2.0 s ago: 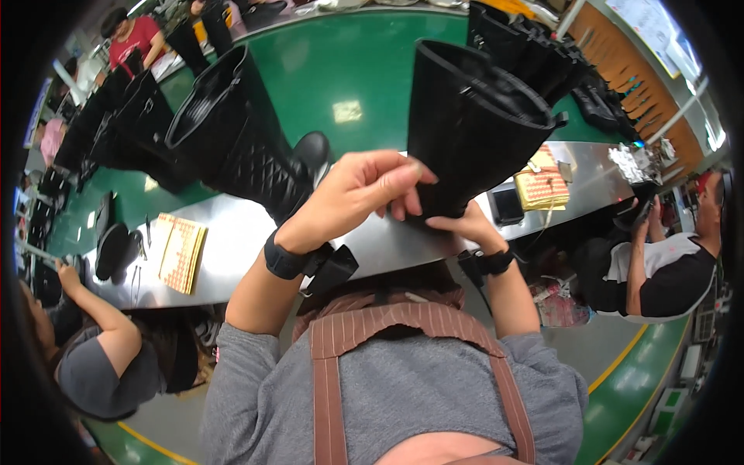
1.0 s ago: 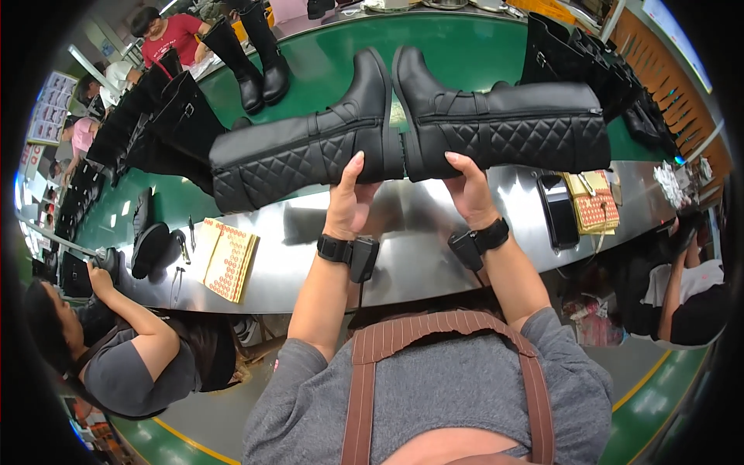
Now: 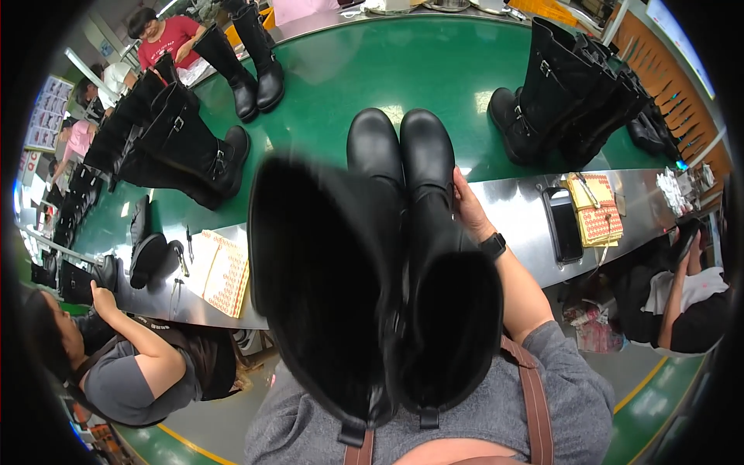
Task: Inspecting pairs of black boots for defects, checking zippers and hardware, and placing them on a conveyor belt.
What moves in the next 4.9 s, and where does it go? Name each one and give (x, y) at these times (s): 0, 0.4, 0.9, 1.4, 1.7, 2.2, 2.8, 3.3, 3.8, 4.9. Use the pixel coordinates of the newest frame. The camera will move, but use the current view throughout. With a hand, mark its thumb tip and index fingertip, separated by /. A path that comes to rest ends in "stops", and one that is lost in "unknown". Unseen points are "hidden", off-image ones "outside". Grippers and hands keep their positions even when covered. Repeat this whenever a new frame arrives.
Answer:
black quilted tall boot: (343, 262) (371, 277) (351, 115) (352, 116) (347, 109) (343, 99) (459, 162) (509, 214) (458, 84) (392, 57)
black quilted tall boot: (442, 262) (445, 271) (425, 110) (426, 110) (424, 101) (419, 87) (533, 201) (547, 272) (465, 185) (406, 188)
left hand: (369, 193)/(385, 186) (348, 190)/(379, 187) (331, 179)/(359, 163) (327, 180)/(351, 167) (327, 175)/(348, 163) (326, 184)/(356, 168) (362, 193)/(391, 184) (419, 222)/(438, 232) (417, 258)/(398, 170) (347, 178)/(365, 166)
right hand: (456, 166)/(427, 168) (464, 167)/(431, 166) (463, 161)/(430, 157) (470, 158)/(444, 156) (467, 152)/(441, 152) (466, 163)/(440, 158) (496, 226)/(486, 183) (478, 239)/(467, 201) (438, 270)/(446, 200) (452, 109)/(478, 81)

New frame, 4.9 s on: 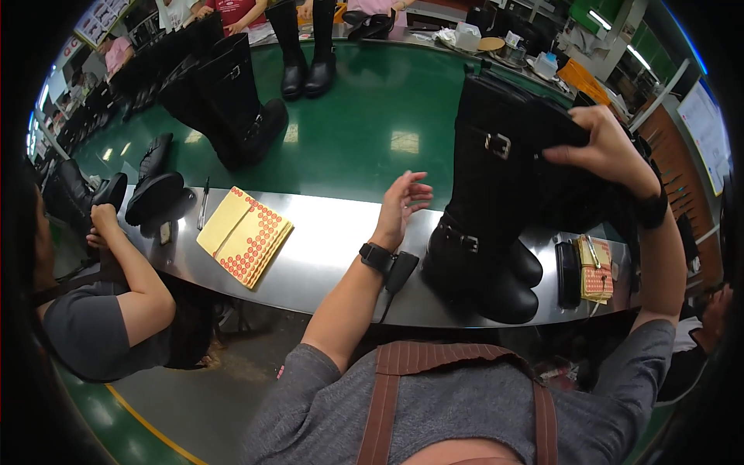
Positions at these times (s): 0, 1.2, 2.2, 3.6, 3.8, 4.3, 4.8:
black quilted tall boot: (511, 99) (455, 70) stops
black quilted tall boot: (488, 203) (431, 68) stops
left hand: (419, 181)/(432, 177) (401, 189)/(409, 189) (398, 233)/(397, 227) (404, 289)/(397, 264) (408, 294)/(399, 267) (401, 290)/(393, 263) (408, 297)/(403, 269)
right hand: (550, 156)/(568, 142) (436, 122)/(440, 112) (487, 212)/(476, 209) (499, 210)/(489, 202) (501, 212)/(491, 203) (486, 209)/(481, 203) (504, 213)/(495, 205)

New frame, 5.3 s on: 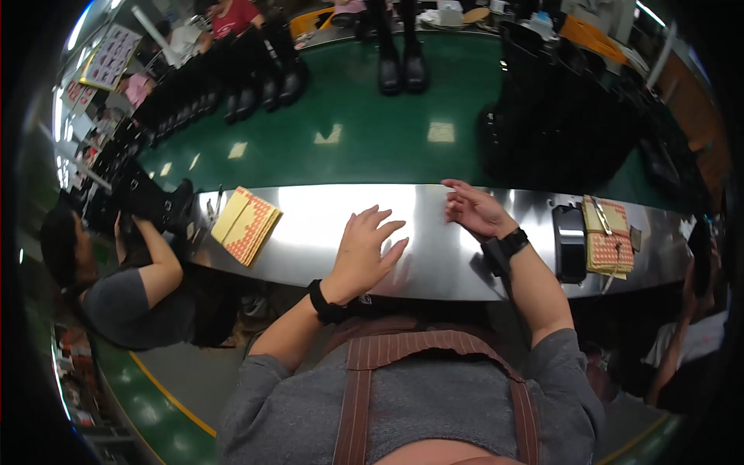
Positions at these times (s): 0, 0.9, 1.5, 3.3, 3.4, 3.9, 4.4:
pair of black buckled boots: (521, 116) (450, 84) (285, 88) (270, 81) stops
black quilted tall boot: (570, 128) (570, 128) (570, 128) (379, 157) (372, 156) (363, 159) (367, 179)
black quilted tall boot: (602, 137) (602, 137) (602, 137) (501, 176) (493, 172) (556, 194) (560, 199)
left hand: (406, 243)/(403, 224) (445, 82)/(429, 80) (292, 111)/(274, 109) (420, 220)/(400, 199) (411, 222)/(389, 200) (373, 227)/(319, 187) (331, 280)/(348, 252)
right hand: (460, 187)/(447, 184) (455, 194)/(444, 193) (453, 195)/(442, 192) (450, 243)/(500, 205) (460, 232)/(492, 203) (525, 247)/(555, 236) (407, 162)/(412, 147)

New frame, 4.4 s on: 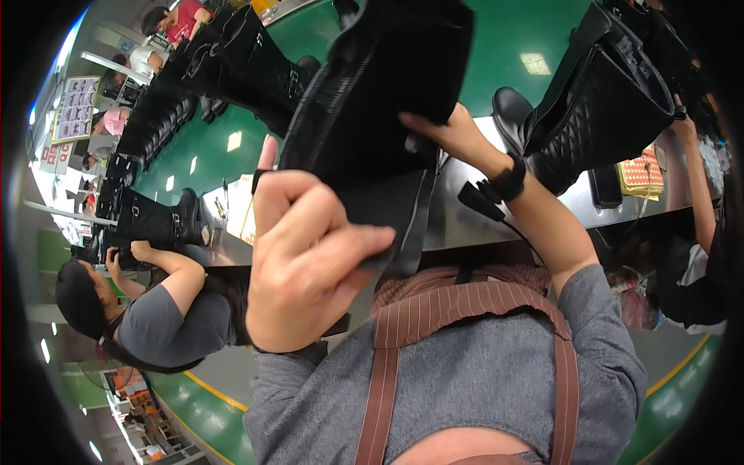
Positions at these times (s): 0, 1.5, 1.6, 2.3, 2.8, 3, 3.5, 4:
black quilted tall boot: (372, 134) (344, 127) (356, 130) (330, 119) (333, 125) stops
black quilted tall boot: (587, 116) (587, 116) (587, 116) (587, 116) (583, 115) (580, 118) (587, 108) (603, 99)
left hand: (362, 263)/(375, 227) (408, 189)/(375, 170) (408, 190)/(374, 170) (413, 194)/(379, 175) (491, 183)/(486, 162) (516, 177)/(504, 170) (525, 167)/(524, 185) (599, 107)/(589, 154)
right hand: (412, 105)/(413, 88) (411, 165)/(417, 185) (406, 156)/(411, 179) (407, 119)/(398, 161) (535, 171)/(565, 144) (538, 181)/(546, 155) (535, 185)/(538, 167) (532, 186)/(534, 159)

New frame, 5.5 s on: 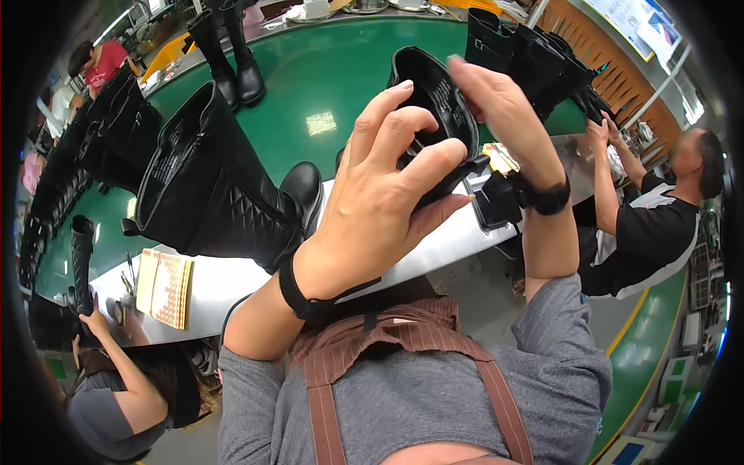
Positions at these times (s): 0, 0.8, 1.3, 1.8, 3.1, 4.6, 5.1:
black quilted tall boot: (227, 192) (227, 192) (227, 192) (223, 200) (231, 190) (237, 176) (347, 237)
black quilted tall boot: (436, 122) (420, 134) (400, 168) (404, 167) (409, 155) (404, 119) (438, 197)
left hand: (452, 195)/(456, 157) (447, 232)/(458, 190) (115, 188)/(116, 165) (139, 180)/(139, 132) (298, 258)/(283, 231) (289, 184)/(304, 171) (266, 175)/(282, 160)
right hand: (462, 62)/(449, 93) (454, 81)/(425, 89) (448, 75)/(429, 67) (444, 100)/(443, 66) (364, 243)/(373, 221) (374, 165)/(349, 163) (446, 272)/(432, 259)

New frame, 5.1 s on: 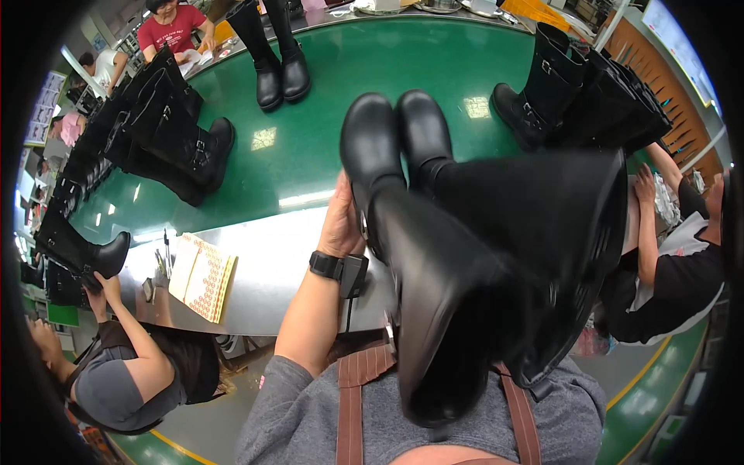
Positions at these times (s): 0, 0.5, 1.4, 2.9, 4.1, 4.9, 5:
black quilted tall boot: (413, 250) (423, 257) (354, 106) (361, 105) (366, 143) stops
black quilted tall boot: (511, 227) (492, 251) (440, 104) (429, 102) (416, 146) stops
left hand: (344, 176)/(360, 160) (344, 176)/(377, 169) (336, 168)/(362, 154) (337, 162)/(369, 148) (348, 178)/(391, 168) (344, 179)/(386, 166) (342, 179)/(385, 165)
right hand: (501, 304)/(490, 287) (463, 185)/(445, 157) (474, 160)/(451, 152) (464, 154)/(436, 149) (432, 201)/(440, 169) (431, 198)/(435, 164) (437, 193)/(436, 162)

